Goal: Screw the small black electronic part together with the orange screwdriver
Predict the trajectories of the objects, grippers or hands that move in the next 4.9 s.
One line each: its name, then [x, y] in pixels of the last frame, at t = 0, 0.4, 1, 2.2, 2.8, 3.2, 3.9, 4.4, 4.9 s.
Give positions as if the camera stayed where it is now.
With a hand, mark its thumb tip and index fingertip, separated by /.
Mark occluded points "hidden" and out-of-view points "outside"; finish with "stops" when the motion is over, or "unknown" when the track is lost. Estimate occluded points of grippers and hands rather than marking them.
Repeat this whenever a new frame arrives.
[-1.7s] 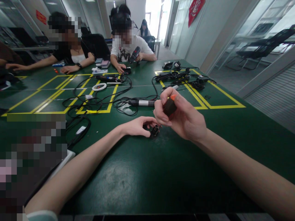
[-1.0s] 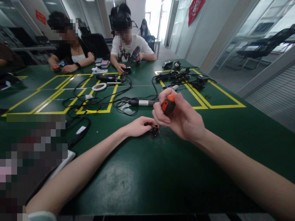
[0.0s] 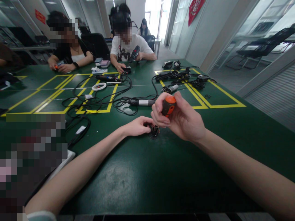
orange and black screwdriver: [168, 107] [168, 107] [168, 108] [173, 108] [171, 108] [172, 106] [175, 110] [176, 106] [177, 105]
left hand: [148, 133]/[157, 131] [150, 132]/[157, 131] [149, 137]/[158, 131] [157, 141]/[159, 132] stops
right hand: [178, 80]/[161, 111] [177, 81]/[160, 111] [177, 84]/[163, 111] [189, 81]/[166, 109] [185, 86]/[166, 109] [187, 79]/[168, 113] [195, 83]/[169, 115] [193, 75]/[174, 113] [188, 74]/[176, 110]

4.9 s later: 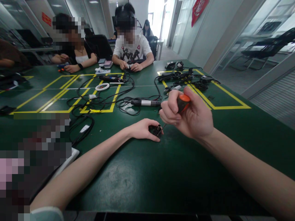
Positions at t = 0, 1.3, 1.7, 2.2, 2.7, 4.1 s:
right hand: [192, 75]/[180, 111] [198, 79]/[180, 110] [187, 81]/[180, 119] [183, 86]/[180, 107] [184, 85]/[179, 108] [188, 84]/[182, 108]

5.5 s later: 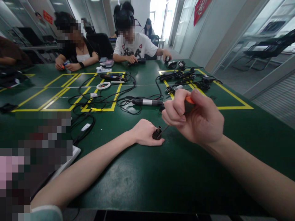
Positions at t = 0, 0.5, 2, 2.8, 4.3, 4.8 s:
orange and black screwdriver: [187, 106] [184, 105] [179, 111] [179, 111] [177, 106] [174, 108]
left hand: [164, 140]/[149, 139] [163, 141]/[147, 138] [163, 142]/[153, 138] [164, 142]/[154, 137] [167, 139]/[159, 134] [167, 141]/[160, 134]
right hand: [195, 82]/[185, 114] [195, 76]/[179, 108] [186, 89]/[174, 117] [195, 87]/[174, 115] [202, 80]/[172, 111] [200, 82]/[169, 117]

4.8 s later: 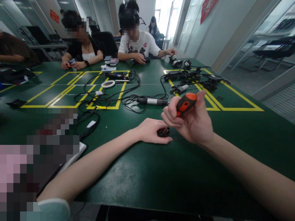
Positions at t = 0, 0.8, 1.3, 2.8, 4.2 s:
orange and black screwdriver: [183, 106] [187, 107] [189, 103] [181, 103] [176, 104]
right hand: [214, 79]/[178, 116] [221, 79]/[180, 113] [221, 75]/[184, 114] [191, 93]/[176, 111] [179, 102]/[169, 109]

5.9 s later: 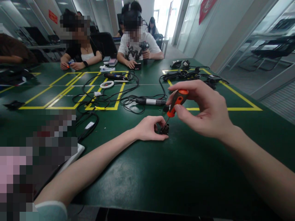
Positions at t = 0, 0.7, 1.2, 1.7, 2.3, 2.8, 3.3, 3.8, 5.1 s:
orange and black screwdriver: [176, 104] [178, 106] [181, 108] [177, 105] stops
right hand: [171, 107]/[165, 94] [172, 101]/[167, 95] [175, 100]/[171, 96] [177, 98]/[173, 96] [175, 101]/[172, 93] [181, 98]/[173, 92] [183, 99]/[168, 94] [181, 101]/[169, 96] [182, 101]/[169, 97]

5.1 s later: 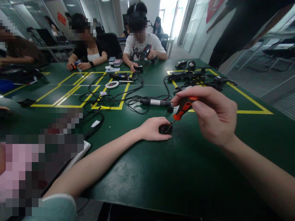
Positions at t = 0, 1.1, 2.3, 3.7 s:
left hand: [172, 138]/[168, 131] [175, 138]/[161, 134] [174, 139]/[159, 133] [171, 135]/[159, 131]
right hand: [188, 102]/[176, 99] [176, 115]/[165, 101] [172, 133]/[165, 126] [166, 132]/[166, 124]

